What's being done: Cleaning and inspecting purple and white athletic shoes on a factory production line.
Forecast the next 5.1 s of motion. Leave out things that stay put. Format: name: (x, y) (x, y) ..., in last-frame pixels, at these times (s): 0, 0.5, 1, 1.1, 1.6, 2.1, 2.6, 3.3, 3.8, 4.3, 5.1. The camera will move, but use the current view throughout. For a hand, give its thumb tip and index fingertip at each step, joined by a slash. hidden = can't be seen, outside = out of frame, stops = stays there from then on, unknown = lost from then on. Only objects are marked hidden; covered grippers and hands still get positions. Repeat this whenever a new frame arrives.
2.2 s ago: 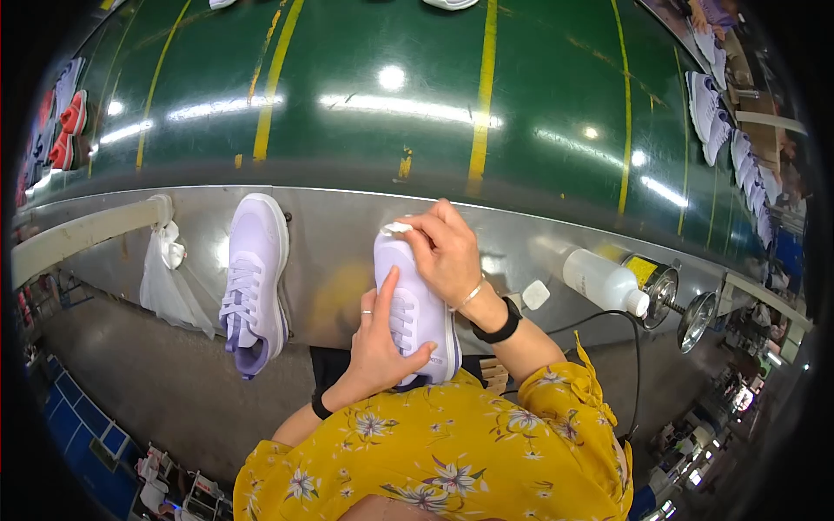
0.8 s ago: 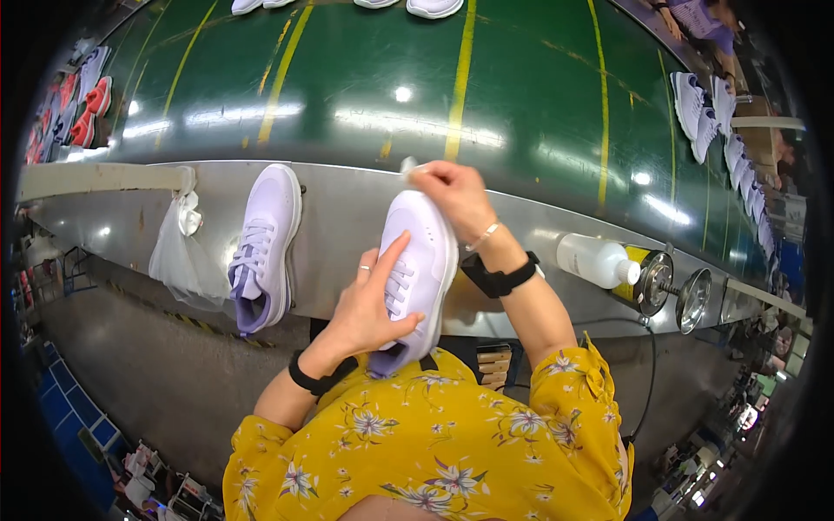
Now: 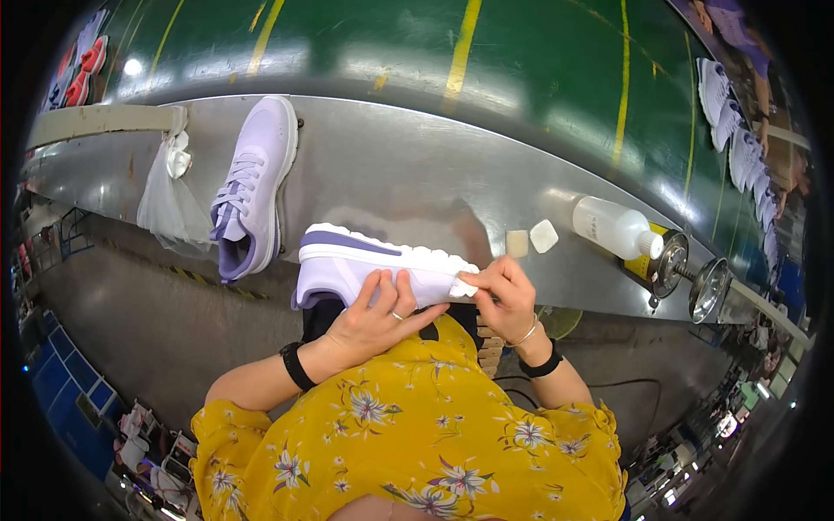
purple and white sneaker: (384, 271) (380, 266) (386, 258) (385, 255) (341, 182) (337, 195) (344, 175) (287, 4) stops
purple and white sneaker: (254, 186) (254, 186) (254, 186) (254, 186) (254, 186) (256, 178) (280, 144) outside (236, 16) stops
small white cleaning cloth: (464, 285) (454, 283) (473, 276) (491, 268) (452, 237) (407, 216) (419, 165) (418, 155) (455, 158) hidden hidden
left hand: (406, 312)/(442, 298) (414, 309)/(444, 301) (416, 306)/(446, 295) (416, 300)/(452, 288) (327, 231)/(324, 191) (279, 260)/(230, 207) (292, 217)/(291, 180) (240, 28)/(241, 12) outside unknown
right hand: (479, 282)/(472, 270) (466, 285)/(454, 275) (483, 276)/(473, 269) (498, 273)/(490, 266) (453, 238)/(452, 232) (406, 218)/(405, 210) (412, 170)/(415, 165) (414, 154)/(419, 149) (454, 159)/(457, 155) (459, 171)/(463, 166) (470, 171)/(474, 165)

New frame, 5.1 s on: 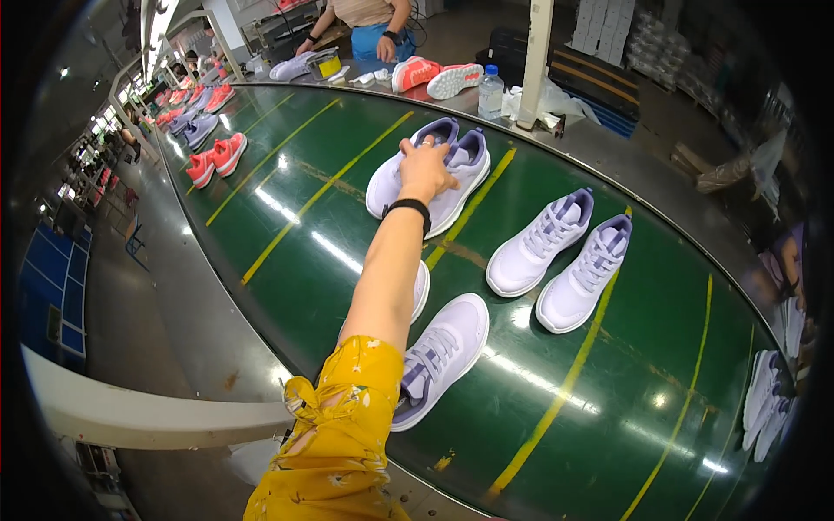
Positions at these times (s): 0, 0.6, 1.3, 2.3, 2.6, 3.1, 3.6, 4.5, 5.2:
purple and white sneaker: (399, 172) (579, 174) outside outside outside outside outside outside outside
purple and white sneaker: (456, 182) (595, 277) outside stops
left hand: (455, 191)/(446, 150) (525, 300)/(542, 256) outside outside outside outside outside outside outside

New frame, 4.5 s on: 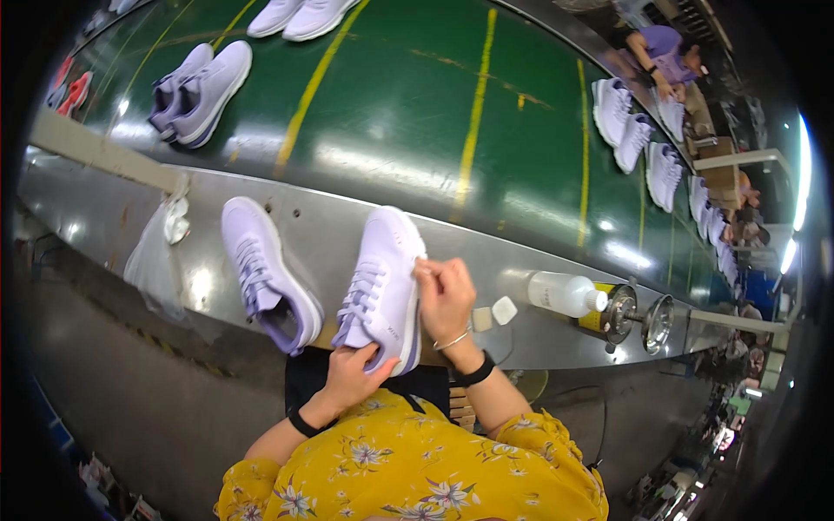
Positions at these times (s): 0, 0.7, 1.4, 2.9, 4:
purple and white sneaker: (384, 289) (392, 288) (410, 311) (414, 323) (388, 288)
small white cleaning cloth: (418, 264) (433, 219) (441, 236) (422, 260) (658, 315)
left hand: (395, 361)/(381, 349) (391, 364)/(392, 351) (429, 387)/(426, 383) (434, 390)/(432, 384) (382, 371)/(389, 354)
right hand: (421, 263)/(421, 257) (431, 215)/(426, 213) (452, 239)/(449, 233) (428, 266)/(420, 263) (654, 318)/(662, 314)

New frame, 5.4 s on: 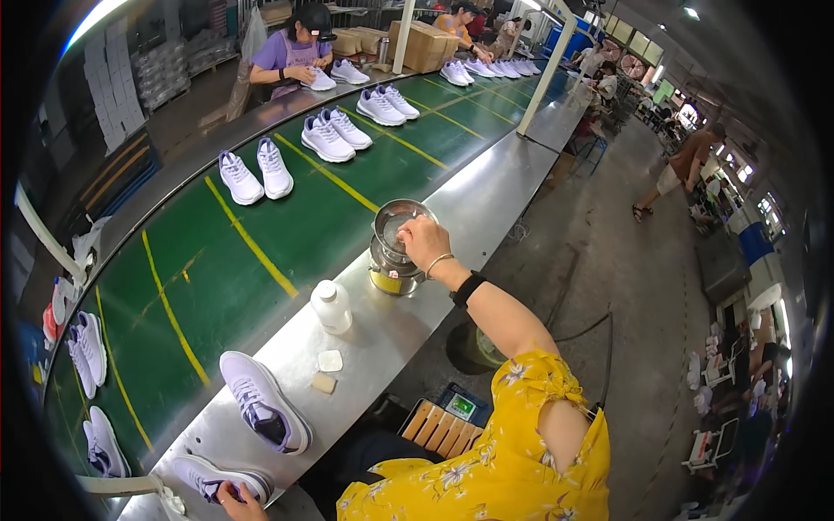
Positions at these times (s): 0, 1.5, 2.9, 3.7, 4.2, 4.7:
purple and white sneaker: (222, 479) (244, 499) (255, 495) (275, 500) (274, 497) (272, 484)
small white cleaning cloth: (401, 233) (219, 483) (210, 438) (216, 490) (236, 512) outside
left hand: (239, 482)/(223, 479) (297, 505)/(301, 516) (301, 501)/(281, 490) (312, 494)/(293, 485) (311, 492)/(300, 482) (316, 487)/(304, 475)
right hand: (400, 232)/(401, 233) (218, 481)/(214, 478) (206, 438)/(207, 436) (217, 485)/(213, 487) (239, 509)/(237, 512) outside

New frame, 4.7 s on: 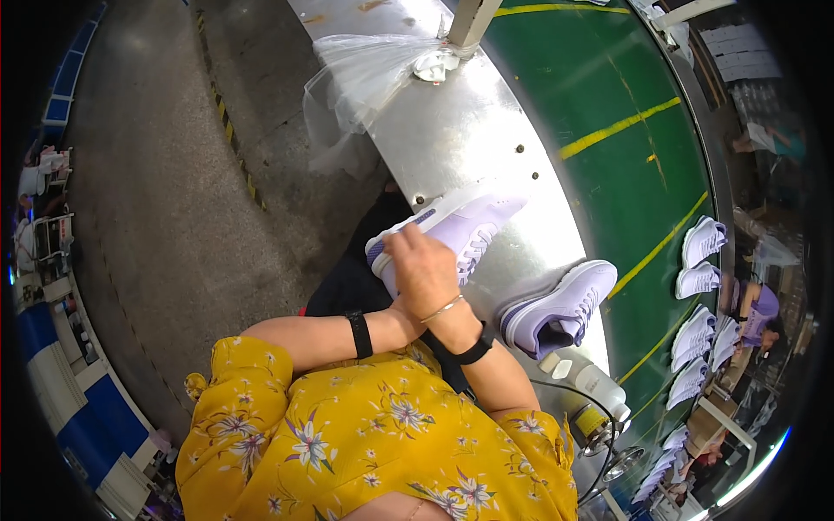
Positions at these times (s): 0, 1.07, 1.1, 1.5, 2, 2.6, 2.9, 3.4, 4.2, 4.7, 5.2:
purple and white sneaker: (450, 237) (441, 239) (440, 239) (440, 236) (454, 199) (459, 183) (461, 182) (460, 184) (472, 192) (462, 203) (470, 249)
small white cleaning cloth: (388, 238) (529, 185) (528, 185) (528, 193) (516, 222) (468, 243) (481, 202) (481, 213) (469, 271) (467, 276) (525, 261)
left hand: (437, 294)/(452, 279) (426, 289)/(448, 264) (426, 289)/(449, 264) (426, 287)/(449, 263) (448, 268)/(427, 263) (458, 235)/(439, 257) (465, 234)/(446, 256) (467, 235)/(443, 258) (475, 232)/(449, 261) (455, 195)/(461, 201) (456, 185)/(477, 196)
right hand: (399, 254)/(394, 242) (527, 184)/(532, 184) (529, 184)/(532, 185) (536, 190)/(536, 190) (521, 217)/(522, 213) (474, 241)/(477, 236) (484, 207)/(487, 203) (484, 217)/(486, 215) (472, 268)/(480, 263) (456, 282)/(465, 276) (509, 266)/(527, 261)

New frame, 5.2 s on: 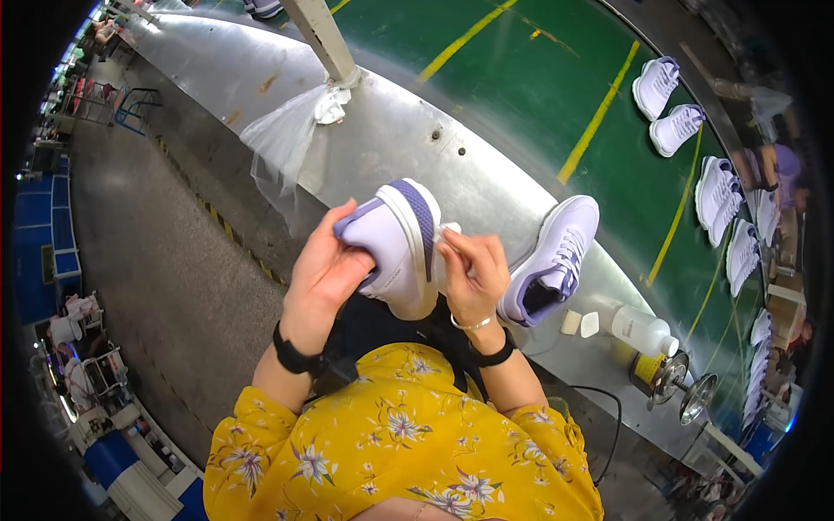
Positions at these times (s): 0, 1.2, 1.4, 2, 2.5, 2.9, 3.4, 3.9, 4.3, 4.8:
purple and white sneaker: (551, 262) (551, 262) (551, 262) (551, 262) (551, 262) (551, 262) (569, 229) (545, 56) (571, 68) (571, 68)
purple and white sneaker: (395, 247) (403, 271) (400, 270) (406, 271) (461, 276) (519, 223) (543, 192) (523, 24) (527, 36) (527, 36)
small white cleaning cloth: (448, 232) (412, 283) (411, 265) (447, 316) (572, 297) (601, 282) (613, 248) (577, 240) (574, 245) (565, 253)
left hand: (350, 201)/(377, 199) (371, 208)/(381, 210) (373, 215)/(377, 208) (374, 216)/(390, 216) (432, 346)/(452, 311) (508, 310)/(521, 284) (540, 279)/(550, 245) (523, 94)/(518, 65) (610, 56)/(613, 38) (672, 118)/(674, 83)
right hand: (438, 244)/(446, 231) (417, 285)/(417, 278) (415, 273)/(417, 266) (442, 327)/(444, 322) (565, 302)/(575, 300) (603, 281)/(605, 277) (620, 247)/(618, 239) (583, 235)/(581, 228) (576, 241)/(577, 236) (564, 255)/(568, 250)

